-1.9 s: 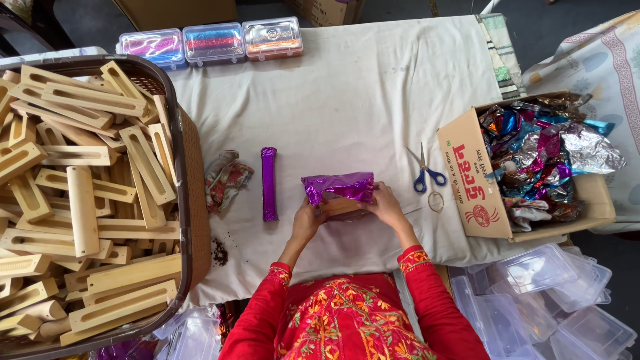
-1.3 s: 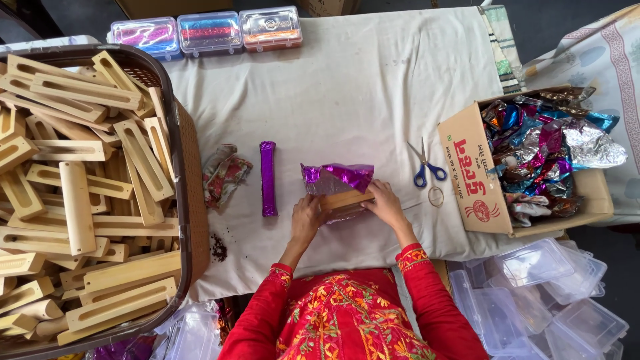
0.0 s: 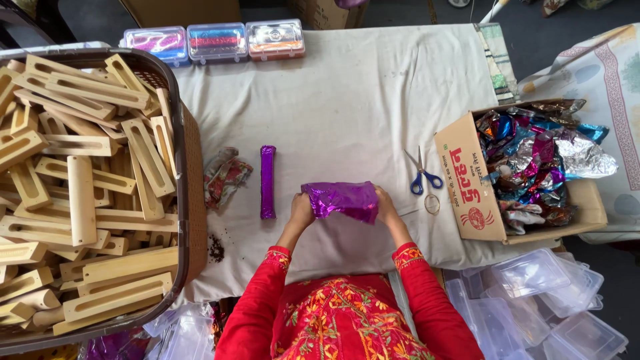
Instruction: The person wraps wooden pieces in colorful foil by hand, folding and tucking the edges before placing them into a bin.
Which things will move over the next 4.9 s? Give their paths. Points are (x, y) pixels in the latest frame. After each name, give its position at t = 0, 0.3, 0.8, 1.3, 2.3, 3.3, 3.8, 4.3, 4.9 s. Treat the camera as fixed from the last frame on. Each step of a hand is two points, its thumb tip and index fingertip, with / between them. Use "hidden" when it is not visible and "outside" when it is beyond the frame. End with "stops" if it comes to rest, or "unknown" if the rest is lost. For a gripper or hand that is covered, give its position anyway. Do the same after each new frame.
purple foil wrapper: (341, 200) (338, 197) (344, 202) (340, 205) (340, 196) (339, 194) (340, 193) (340, 190) (337, 185)
left hand: (316, 205)/(317, 205) (322, 197)/(322, 192) (323, 207)/(332, 197) (327, 204)/(327, 199) (320, 202)/(306, 187) (308, 198)/(304, 194) (310, 197)/(304, 191) (307, 194)/(302, 197) (322, 208)/(320, 190)
right hand: (367, 201)/(365, 187) (372, 183)/(366, 189) (365, 197)/(371, 190) (354, 208)/(356, 198) (351, 202)/(354, 194) (360, 199)/(367, 176) (364, 190)/(369, 175) (359, 190)/(371, 186) (356, 198)/(358, 182)

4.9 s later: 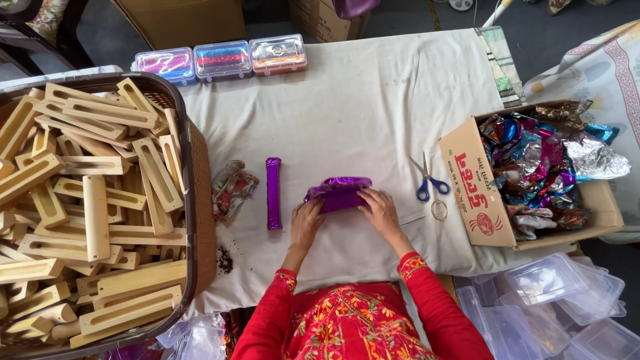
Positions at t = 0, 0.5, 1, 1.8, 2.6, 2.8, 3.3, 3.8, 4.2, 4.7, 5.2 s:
left hand: (324, 217)/(322, 199) (323, 202)/(319, 194) (321, 205)/(311, 194) (320, 206)/(317, 193) (313, 206)/(320, 201) (306, 217)/(316, 206) (332, 215)/(333, 198) (318, 202)/(327, 194) (319, 195)/(327, 193) (320, 207)/(326, 189) (328, 201)/(326, 192)
right hand: (358, 206)/(359, 190) (357, 195)/(359, 187) (357, 195)/(367, 183) (356, 199)/(360, 179) (343, 213)/(337, 191) (348, 207)/(340, 194) (349, 206)/(339, 196) (471, 170)/(491, 162) (333, 207)/(328, 187) (338, 202)/(332, 188) (336, 194)/(335, 187)

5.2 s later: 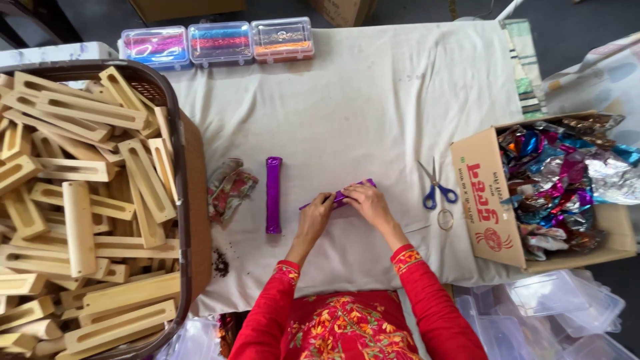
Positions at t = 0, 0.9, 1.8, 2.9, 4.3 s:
purple foil wrapper: (338, 197) (291, 186) (283, 186) (282, 194) (282, 194)
patterned cloth rag: (231, 189) (231, 189) (231, 189) (228, 183) (360, 179)
left hand: (335, 204)/(333, 195) (298, 203)/(286, 201) (291, 202)/(269, 189) (233, 199)/(233, 183) (262, 267)/(264, 259)
right hand: (345, 199)/(344, 191) (360, 215)/(367, 201) (360, 215)/(366, 202) (359, 214)/(364, 201) (353, 185)/(357, 168)

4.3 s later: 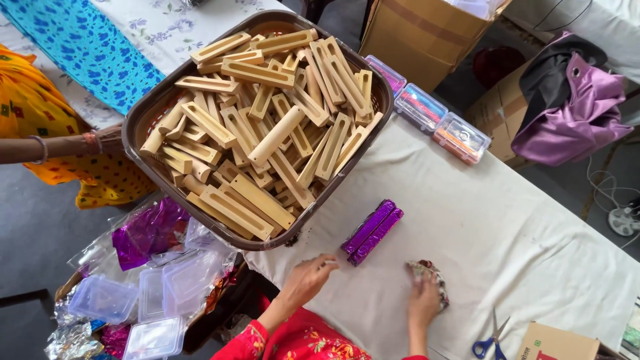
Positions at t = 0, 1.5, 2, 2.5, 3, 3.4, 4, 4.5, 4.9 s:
patterned cloth rag: (429, 280) (430, 276) (430, 284) (434, 288) (434, 289) (429, 290) (421, 313) (436, 331) (437, 321)
rounded wooden piece: hidden hidden hidden hidden hidden hidden (319, 153) (413, 284) (408, 267)
long flat wooden slat: hidden (270, 167) (276, 126) (278, 142) (219, 153) stops
left hand: (324, 269)/(332, 264) (286, 182)/(288, 159) (306, 145)/(295, 116) (309, 169)/(325, 148) (276, 176)/(292, 155) (287, 170)/(295, 161) (308, 170)/(310, 173) (404, 293)/(408, 277) (391, 259)/(400, 256)
right hand: (418, 279)/(431, 271) (418, 272)/(422, 264) (418, 282)/(422, 274) (421, 285)/(425, 277) (420, 285)/(424, 277) (414, 287)/(420, 280) (408, 312)/(414, 305) (419, 325)/(428, 321) (421, 319)/(428, 315)

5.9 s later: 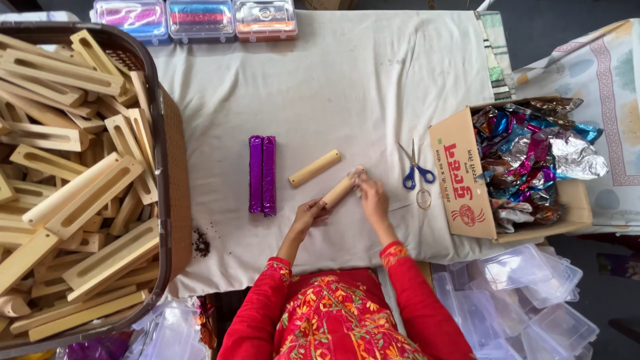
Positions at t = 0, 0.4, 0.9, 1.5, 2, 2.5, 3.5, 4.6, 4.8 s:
patterned cloth rag: (360, 180) (348, 192) (339, 203) (340, 202) (340, 203) (343, 199) (337, 207) (345, 196) (345, 196)
rounded wooden piece: (340, 190) (342, 191) (346, 192) (347, 190) (345, 191) (348, 190) (348, 190) (354, 189) (354, 189)
left hand: (323, 201)/(328, 199) (321, 203)/(328, 200) (322, 205)/(329, 203) (324, 203)/(330, 200) (323, 204)/(330, 201) (323, 204)/(329, 201) (327, 200)/(334, 205) (332, 196)/(333, 202) (334, 195)/(335, 199)
right hand: (364, 188)/(359, 178) (348, 202)/(342, 192) (340, 214)/(329, 202) (345, 212)/(338, 202) (328, 218)/(331, 209) (340, 209)/(334, 198) (335, 209)/(331, 204) (369, 299)/(380, 305) (365, 289)/(372, 291)

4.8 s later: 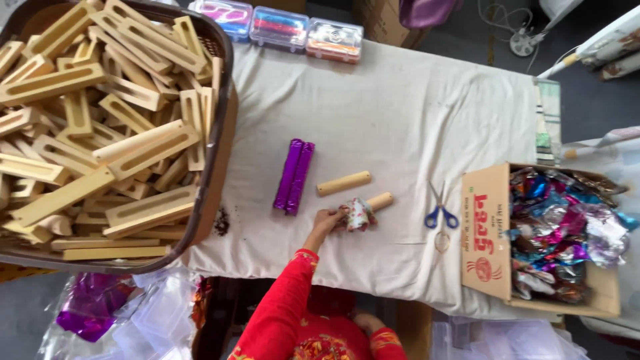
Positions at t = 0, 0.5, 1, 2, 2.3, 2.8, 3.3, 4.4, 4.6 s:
patterned cloth rag: (357, 215) (357, 215) (357, 215) (363, 210) (350, 214) (338, 221) (358, 217) (368, 215) (346, 221)
left hand: (346, 208)/(346, 212) (343, 203)/(344, 209) (344, 207)/(344, 212) (341, 206)/(347, 214) (336, 217)/(342, 217) (333, 215)/(338, 216) stops
right hand: (352, 310)/(359, 315) (352, 325)/(360, 328) (353, 335)/(358, 337) (354, 208)/(355, 200) (338, 222)/(337, 207) (336, 225)/(333, 214) (344, 225)/(344, 207) (361, 217)/(358, 203) (334, 228)/(334, 211)

